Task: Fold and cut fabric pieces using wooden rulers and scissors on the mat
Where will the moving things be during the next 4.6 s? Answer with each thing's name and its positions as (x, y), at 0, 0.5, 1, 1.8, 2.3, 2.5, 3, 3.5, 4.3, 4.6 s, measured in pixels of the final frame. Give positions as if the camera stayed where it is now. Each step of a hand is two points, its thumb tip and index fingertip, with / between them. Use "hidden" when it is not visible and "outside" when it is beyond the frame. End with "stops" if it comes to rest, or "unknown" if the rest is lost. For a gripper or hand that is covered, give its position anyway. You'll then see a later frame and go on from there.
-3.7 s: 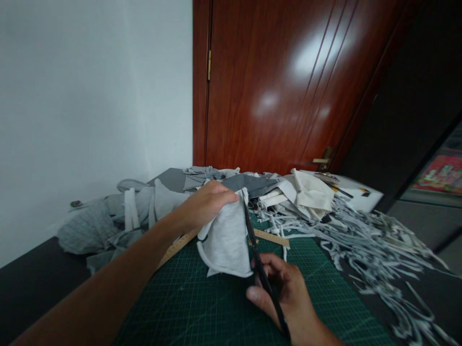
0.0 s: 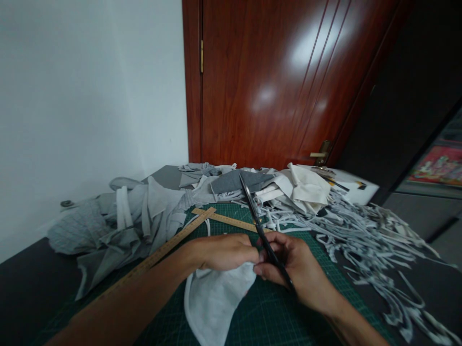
black tailor scissors: (261, 234) (281, 225) (283, 230) (261, 235) (264, 233) (265, 231) (274, 228) (267, 230) (265, 230) (263, 231)
white fabric piece: (215, 296) (248, 264) (228, 229) (243, 259) (241, 254) (244, 261) (247, 252) (235, 251) (235, 247) (239, 256)
left hand: (260, 260)/(244, 266) outside/(305, 327) (256, 241)/(250, 237) (252, 236)/(255, 240) (256, 258)/(254, 243) (255, 253)/(259, 252) (253, 252)/(265, 251) (258, 264)/(258, 243) (247, 252)/(241, 242) (259, 260)/(253, 245)
right hand: (250, 279)/(258, 255) (265, 243)/(270, 231) (269, 231)/(274, 237) (242, 269)/(251, 249) (246, 256)/(256, 243) (246, 261)/(257, 244) (257, 253)/(262, 240) (250, 258)/(257, 242) (247, 252)/(258, 240) (247, 253)/(256, 244)

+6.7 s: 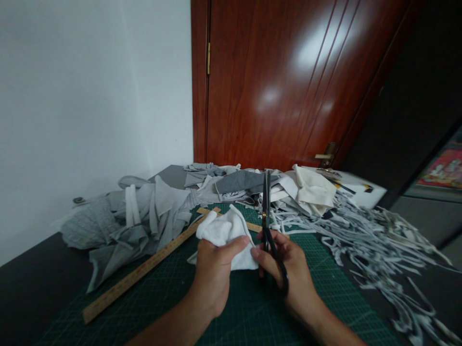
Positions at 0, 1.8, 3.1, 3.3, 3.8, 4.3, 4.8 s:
black tailor scissors: (266, 231) (235, 263) stops
white fabric piece: (228, 235) (183, 201) (187, 204) (187, 204) (184, 203) stops
left hand: (252, 234)/(236, 220) (211, 195)/(191, 185) (216, 198)/(196, 183) (215, 198)/(195, 185) (213, 197)/(189, 184) (214, 197)/(193, 186) (214, 197)/(191, 183)
right hand: (247, 254)/(257, 241) (229, 313)/(231, 286) (230, 311)/(231, 289) (229, 313)/(229, 291) (229, 318)/(230, 293) (228, 318)/(229, 290) (227, 315)/(229, 294)

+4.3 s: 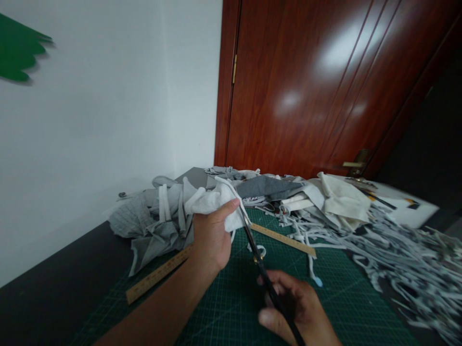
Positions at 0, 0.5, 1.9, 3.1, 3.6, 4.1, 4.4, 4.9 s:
white fabric piece: (216, 203) (216, 202) (216, 197) (216, 202) (215, 203) (224, 202) (229, 205) (230, 206)
left hand: (244, 199)/(223, 188) (244, 199)/(221, 185) (249, 206)/(231, 182) (242, 198)/(221, 185) (240, 203)/(221, 184) (249, 221)/(239, 182) (259, 223)/(244, 181) (255, 228)/(245, 184)
right hand: (256, 321)/(254, 293) (255, 317)/(254, 298) (260, 321)/(257, 296) (257, 321)/(257, 305) (254, 325)/(257, 305) (260, 322)/(258, 296) (267, 322)/(260, 294) (269, 319)/(260, 293)

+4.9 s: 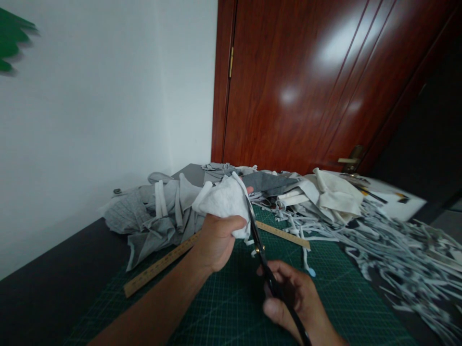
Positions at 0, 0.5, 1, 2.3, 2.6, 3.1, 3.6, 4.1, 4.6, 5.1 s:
white fabric piece: (226, 201) (228, 203) (226, 201) (227, 202) (227, 202) (228, 201) (229, 204) (234, 207) (238, 210) (237, 211)
left hand: (251, 222)/(242, 179) (255, 222)/(246, 183) (255, 217)/(242, 181) (257, 218)/(245, 182) (258, 218)/(248, 184) (253, 205)/(248, 189) (261, 214)/(246, 183) (265, 220)/(251, 186) (267, 226)/(257, 193) (268, 228)/(264, 201)
right hand: (263, 307)/(255, 284) (261, 304)/(255, 283) (256, 301)/(256, 286) (255, 298)/(256, 286) (254, 298)/(256, 283) (253, 296)/(257, 279) (253, 296)/(257, 278) (256, 289)/(258, 280) (259, 289)/(261, 276) (254, 288)/(261, 276)

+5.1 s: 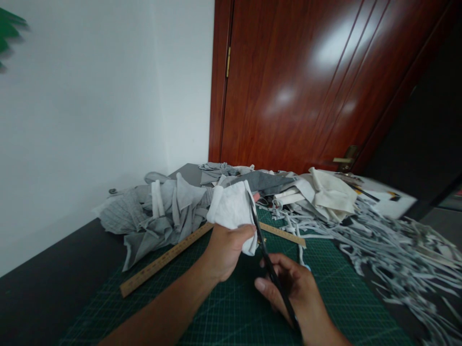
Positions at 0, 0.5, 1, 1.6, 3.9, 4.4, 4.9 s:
black tailor scissors: (265, 251) (265, 251) (266, 250) (265, 252) (272, 253) (301, 228) (298, 228)
white fabric piece: (234, 210) (235, 210) (238, 215) (236, 213) hidden (258, 238) (266, 251)
left hand: (263, 227)/(260, 200) (262, 229)/(259, 202) (267, 235)/(261, 202) (260, 221)/(250, 198) unknown
right hand: (250, 285)/(257, 273) (251, 283)/(257, 274) (252, 280)/(258, 272) (252, 281)/(257, 270) (255, 271)/(259, 266) (291, 232)/(290, 238) (279, 246)/(287, 237)

